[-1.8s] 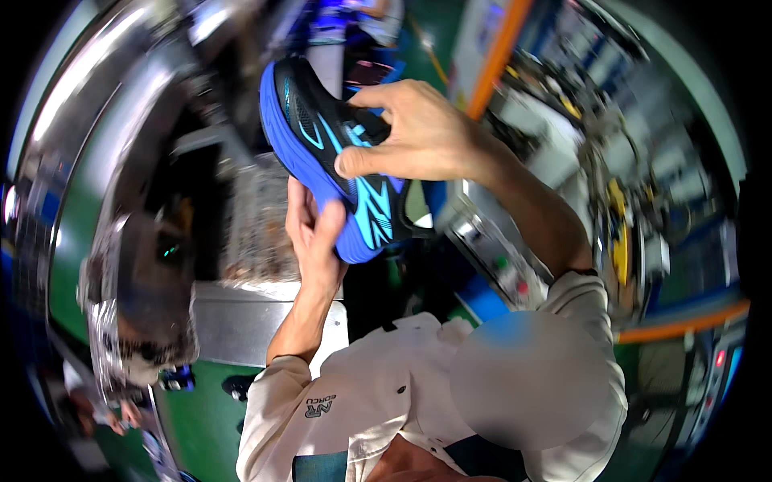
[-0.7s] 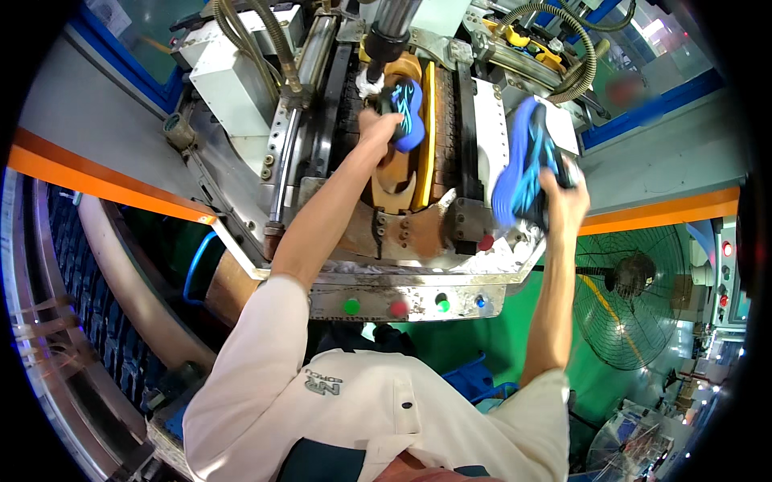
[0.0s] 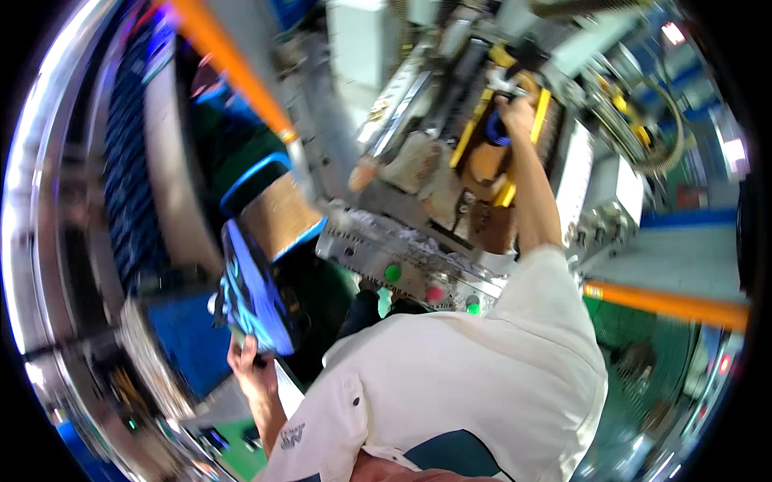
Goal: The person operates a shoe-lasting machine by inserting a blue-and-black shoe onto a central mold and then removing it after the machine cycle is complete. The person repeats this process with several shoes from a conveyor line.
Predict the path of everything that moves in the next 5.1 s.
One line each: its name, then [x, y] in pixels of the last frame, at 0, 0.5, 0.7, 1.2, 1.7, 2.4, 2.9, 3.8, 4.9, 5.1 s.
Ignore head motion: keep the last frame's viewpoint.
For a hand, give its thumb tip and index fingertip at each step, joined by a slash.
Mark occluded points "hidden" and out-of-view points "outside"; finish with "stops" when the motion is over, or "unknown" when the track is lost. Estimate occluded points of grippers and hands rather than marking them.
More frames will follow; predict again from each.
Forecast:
black shoe with blue sole: [256, 292] [284, 395] [271, 411] [253, 418] [249, 427] stops
black shoe with blue sole: hidden hidden hidden hidden hidden hidden hidden [53, 357] [135, 385] [141, 388]
left hand: [249, 342]/[242, 326] [297, 398]/[299, 390] [283, 410]/[286, 404] [264, 408]/[263, 421] [271, 424]/[267, 435] outside [76, 403]/[64, 399] [72, 382]/[67, 384] [164, 384]/[146, 379] [169, 385]/[147, 380]
right hand: [500, 100]/[531, 102] [370, 233]/[365, 225] [335, 221]/[330, 213] [134, 330]/[132, 332] [131, 268]/[133, 247] [136, 290]/[134, 278] [135, 306]/[128, 300] [140, 308]/[133, 304] [145, 296]/[137, 278] [125, 344]/[101, 326]

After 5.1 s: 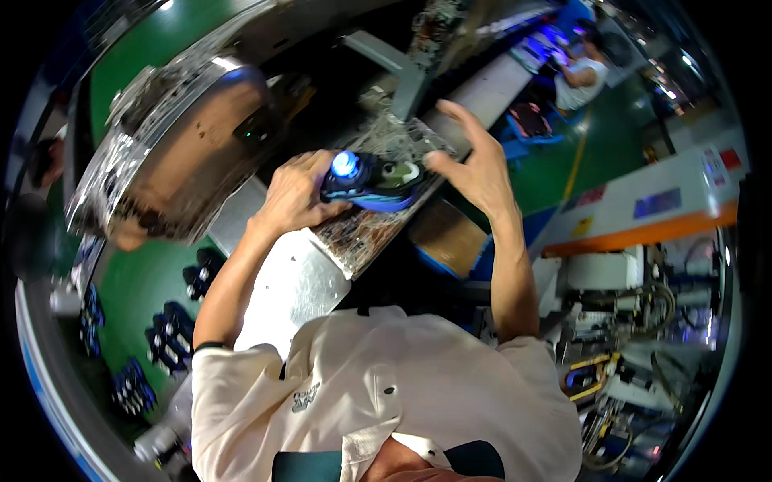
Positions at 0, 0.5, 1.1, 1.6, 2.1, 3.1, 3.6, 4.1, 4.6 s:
black shoe with blue sole: [581, 378] [581, 378] [581, 378] [580, 373] [564, 369] [350, 350] [200, 245] [169, 198] hidden
black shoe with blue sole: [372, 181] [361, 173] [557, 421] [525, 480] [575, 379] stops
left hand: [343, 207]/[337, 165] [338, 210]/[301, 153] [552, 407]/[558, 390] [569, 382]/[577, 363] [554, 364]/[548, 342] [340, 357]/[340, 351] [204, 244]/[204, 248] [190, 209]/[177, 203] [42, 186]/[45, 176]
right hand: [435, 156]/[447, 108] [384, 210]/[402, 168] [545, 429]/[560, 429] outside [584, 378]/[582, 390] [511, 330]/[514, 325] [472, 139]/[477, 131] [494, 153]/[498, 147] [444, 148]/[450, 141]

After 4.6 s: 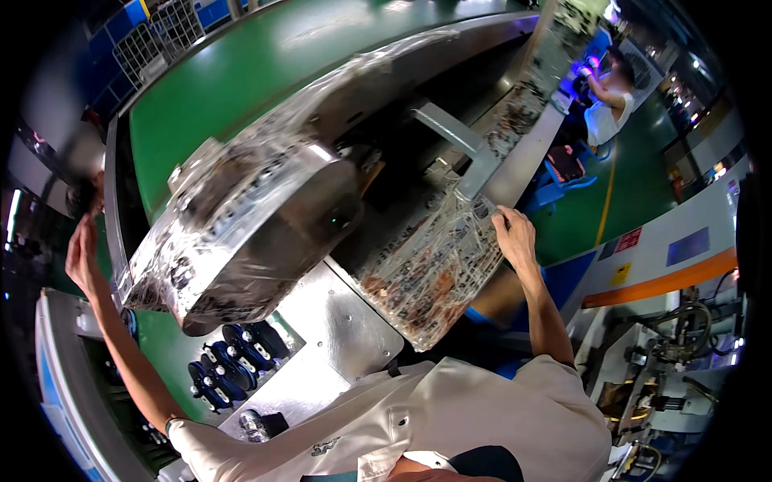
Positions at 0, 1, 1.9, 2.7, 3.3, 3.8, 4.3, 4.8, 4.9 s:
black shoe with blue sole: [613, 418] [613, 418] [613, 418] [613, 418] [613, 418] [613, 418] [612, 410] [607, 418] [595, 399]
black shoe with blue sole: hidden hidden [232, 89] [472, 283] [493, 301] [602, 449] outside [616, 430] [611, 415]
left hand: [82, 230]/[84, 219] outside [240, 62]/[219, 54] [425, 298]/[425, 255] [404, 280]/[379, 231] [580, 435]/[587, 417] [605, 418]/[614, 395] [600, 415]/[597, 405] [583, 400]/[580, 380]
right hand: [497, 216]/[501, 208] [491, 233]/[491, 223] [490, 224]/[492, 215] [499, 234]/[503, 216] [470, 302]/[489, 265] [575, 447]/[594, 438] outside [620, 430]/[616, 439] [617, 411]/[616, 421]

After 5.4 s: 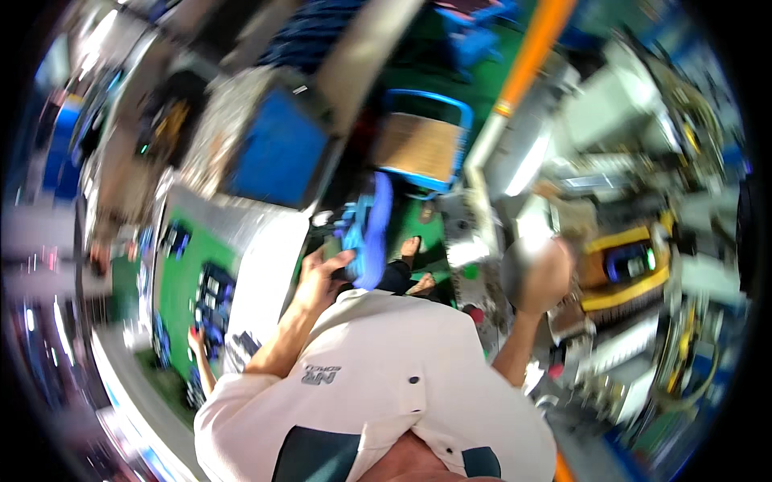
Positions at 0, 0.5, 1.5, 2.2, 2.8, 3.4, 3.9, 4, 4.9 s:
black shoe with blue sole: [362, 231] [261, 271] [232, 259] [213, 264] stops
black shoe with blue sole: hidden hidden hidden [157, 157] [291, 199] [200, 172] [209, 178] stops
left hand: [352, 257]/[351, 249] [266, 273]/[271, 271] [250, 260]/[242, 273] [152, 192]/[203, 150] [264, 203]/[313, 192] [178, 173]/[200, 150] [188, 179]/[213, 161] stops
right hand: [555, 249]/[561, 244] [476, 174]/[478, 164] [100, 152]/[90, 161] [121, 110]/[132, 81] outside [152, 466]/[84, 362] [212, 126]/[204, 91] [208, 100]/[223, 74] [286, 225]/[292, 204]

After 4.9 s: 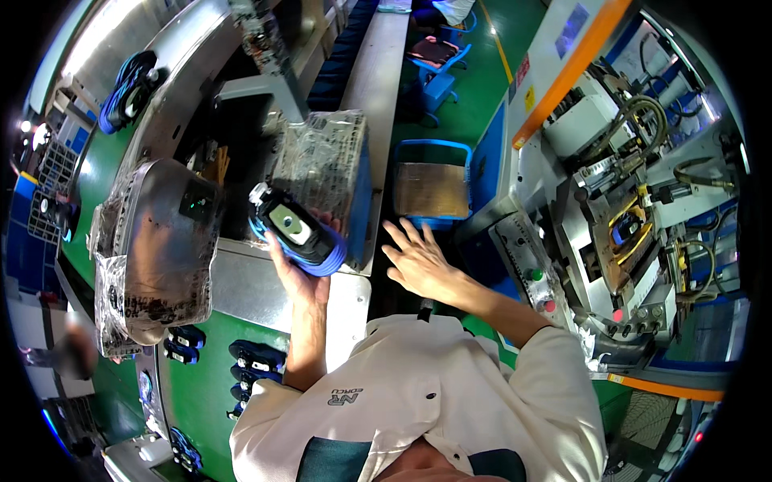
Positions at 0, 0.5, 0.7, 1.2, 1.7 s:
black shoe with blue sole: [625, 228] [625, 228] [625, 228] [621, 220] [594, 218]
black shoe with blue sole: [297, 229] [535, 241] [601, 287] [640, 351] [626, 231]
left hand: [264, 237]/[299, 209] [526, 265]/[519, 238] [597, 292]/[598, 265] [618, 234]/[613, 212] [582, 220]/[569, 210]
right hand: [391, 271]/[388, 249] [537, 278]/[553, 244] [594, 304]/[608, 289] [642, 358]/[646, 368] [634, 224]/[639, 233]

